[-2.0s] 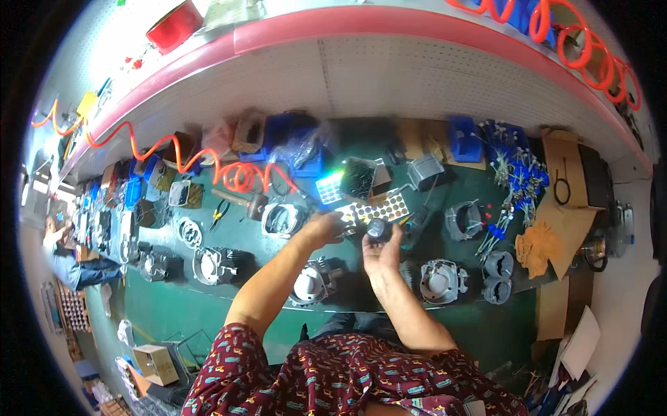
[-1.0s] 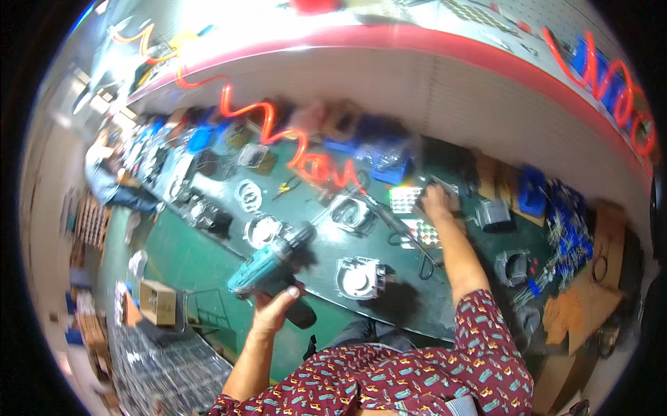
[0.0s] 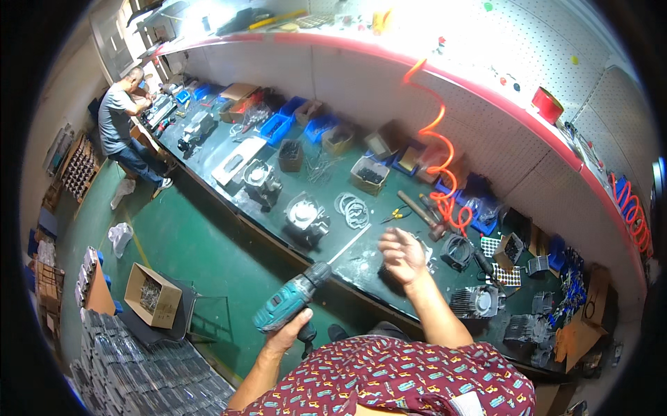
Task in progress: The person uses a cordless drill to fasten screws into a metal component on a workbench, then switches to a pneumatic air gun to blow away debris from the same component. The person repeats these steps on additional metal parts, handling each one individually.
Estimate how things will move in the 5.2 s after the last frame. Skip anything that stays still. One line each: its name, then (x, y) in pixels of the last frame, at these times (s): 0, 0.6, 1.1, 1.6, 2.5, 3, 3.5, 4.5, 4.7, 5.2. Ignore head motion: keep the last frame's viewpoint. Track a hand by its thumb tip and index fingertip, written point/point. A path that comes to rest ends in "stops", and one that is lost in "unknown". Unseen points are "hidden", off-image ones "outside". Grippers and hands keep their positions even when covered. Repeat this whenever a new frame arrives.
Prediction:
teal cordless drill: (290, 301) (217, 257) (203, 207) (200, 173) (200, 157) (197, 151) (195, 150) (201, 140) (205, 138) (208, 139)
left hand: (310, 313)/(305, 301) (233, 265)/(231, 256) (211, 215)/(214, 209) (204, 183)/(210, 178) (203, 161)/(206, 158) (198, 157)/(203, 157) (197, 155)/(202, 156) (202, 147)/(207, 146) (204, 145)/(210, 144) (208, 148)/(214, 147)
right hand: (401, 226)/(397, 231) (290, 195)/(288, 193) (278, 168)/(280, 168) (272, 148)/(274, 148) (257, 128)/(259, 131) (274, 143)/(277, 145) (280, 146)/(282, 149) (263, 119)/(265, 120) stops

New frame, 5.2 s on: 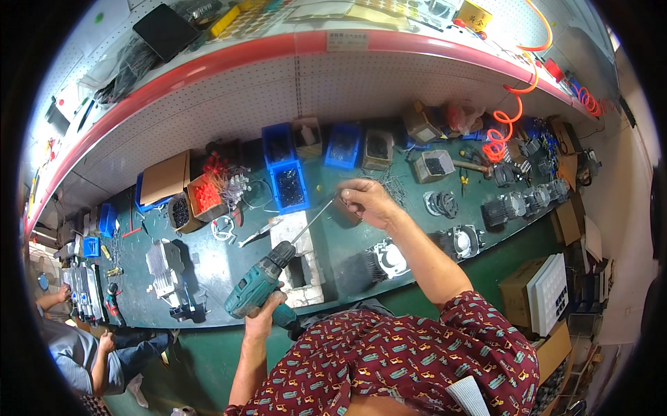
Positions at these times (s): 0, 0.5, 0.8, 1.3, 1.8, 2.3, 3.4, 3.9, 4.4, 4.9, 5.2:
teal cordless drill: (256, 286) (252, 288) (253, 289) (251, 287) (247, 287) (246, 292) (240, 304) (239, 307) (240, 300) stops
small black screw: (338, 197) (340, 207) (338, 210) (328, 208) (313, 203) (297, 206) hidden hidden hidden hidden hidden
small black screw: hidden hidden hidden hidden hidden hidden hidden hidden (286, 203) (301, 209) (304, 209)
left hand: (279, 297)/(276, 285) (272, 301)/(268, 291) (272, 301)/(270, 295) (270, 300)/(270, 294) (268, 297)/(268, 293) (267, 298)/(269, 292) (257, 306)/(261, 300) (257, 309)/(261, 303) (258, 305)/(260, 298) (262, 307)/(260, 297) (264, 306)/(264, 302)
right hand: (344, 192)/(338, 187) (346, 205)/(342, 200) (343, 207)/(339, 204) (333, 206)/(329, 204) (317, 199)/(314, 200) (299, 202)/(295, 202) (295, 199)/(295, 200) (293, 197)/(295, 196) (290, 202)/(287, 198) (303, 205)/(301, 205) (306, 204)/(309, 206)

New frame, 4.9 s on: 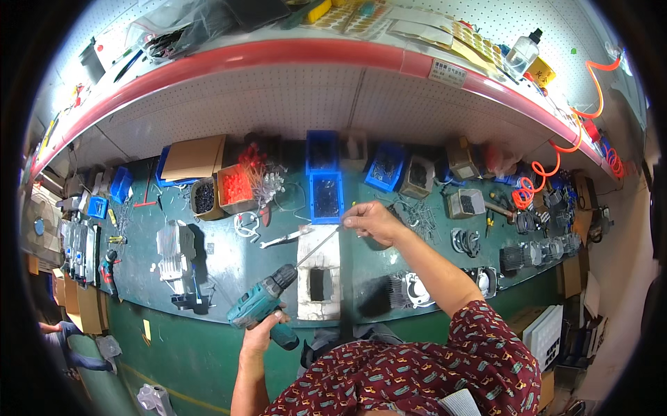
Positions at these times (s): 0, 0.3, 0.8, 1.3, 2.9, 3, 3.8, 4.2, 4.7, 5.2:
teal cordless drill: (260, 301) (262, 303) (269, 296) (270, 284) (267, 287) (266, 290) (268, 301) (269, 303) (269, 303) (266, 285)
left hand: (279, 316)/(279, 305) (282, 316)/(282, 311) (289, 308)/(289, 305) (291, 295)/(294, 288) (284, 294)/(289, 291) (284, 297)/(290, 295) (286, 305)/(291, 303) (287, 306)/(293, 304) (288, 307)/(292, 304) (285, 295)/(288, 289)
right hand: (345, 221)/(342, 220) (348, 221)/(350, 224) (346, 218)/(346, 221) (346, 189)/(333, 195) (331, 168)/(333, 167) (331, 165)/(332, 164) (330, 165)/(330, 165) (329, 167)/(329, 164) (328, 167)/(329, 166) (356, 171)/(357, 171)

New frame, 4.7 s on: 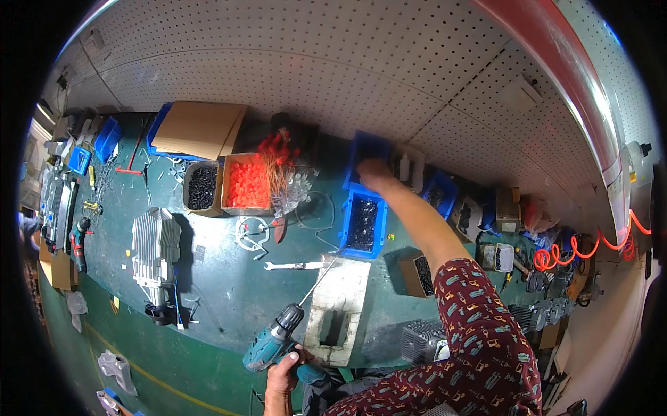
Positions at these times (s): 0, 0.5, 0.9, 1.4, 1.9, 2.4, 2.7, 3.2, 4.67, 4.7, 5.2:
teal cordless drill: (271, 344) (275, 333) (394, 351) (497, 356) (526, 334) (542, 308) (549, 306) (545, 316) (547, 308) stops
black screw: hidden (417, 213) (520, 314) (545, 363) (553, 350) (568, 321) (567, 310) (568, 299) (577, 297) stops
left hand: (295, 355)/(299, 348) (299, 350)/(301, 338) (404, 372)/(403, 358) (490, 372)/(487, 365) (520, 348)/(517, 344) (538, 323)/(534, 319) (546, 319)/(542, 315) (544, 326)/(540, 321) (547, 320)/(543, 315) stops
right hand: (364, 175)/(363, 174) (423, 214)/(423, 214) (525, 320)/(520, 314) (546, 366)/(546, 362) (553, 352)/(553, 350) (568, 323)/(568, 321) (568, 311)/(567, 311) (569, 300)/(569, 299) (577, 300)/(577, 297) stops

